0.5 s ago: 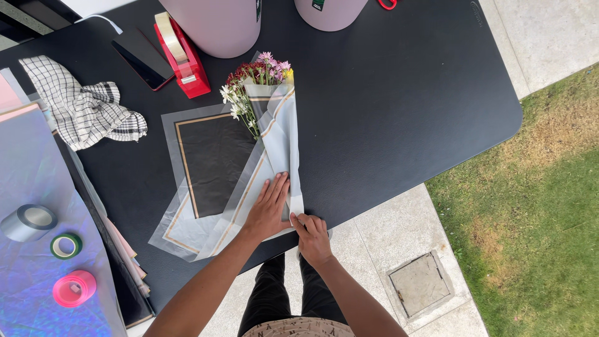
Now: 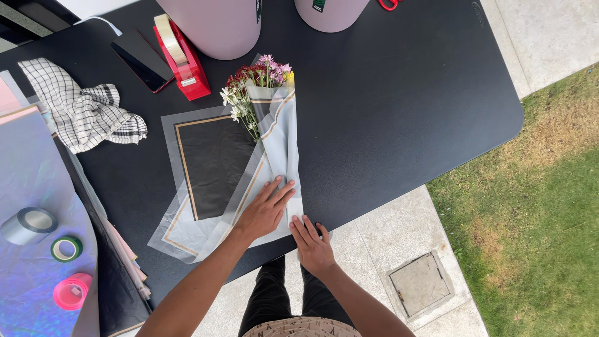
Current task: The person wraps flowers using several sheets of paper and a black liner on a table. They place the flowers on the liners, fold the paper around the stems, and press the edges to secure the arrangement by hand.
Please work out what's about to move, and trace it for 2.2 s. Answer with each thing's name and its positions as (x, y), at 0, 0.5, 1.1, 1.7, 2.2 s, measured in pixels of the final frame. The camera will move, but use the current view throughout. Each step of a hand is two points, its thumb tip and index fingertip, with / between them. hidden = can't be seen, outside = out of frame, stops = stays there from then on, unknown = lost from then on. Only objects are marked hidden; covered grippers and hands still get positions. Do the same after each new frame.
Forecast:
right hand: (300, 240)/(289, 224) (295, 251)/(292, 234) (288, 264)/(293, 231) (287, 140)/(299, 137) (290, 96)/(292, 92)

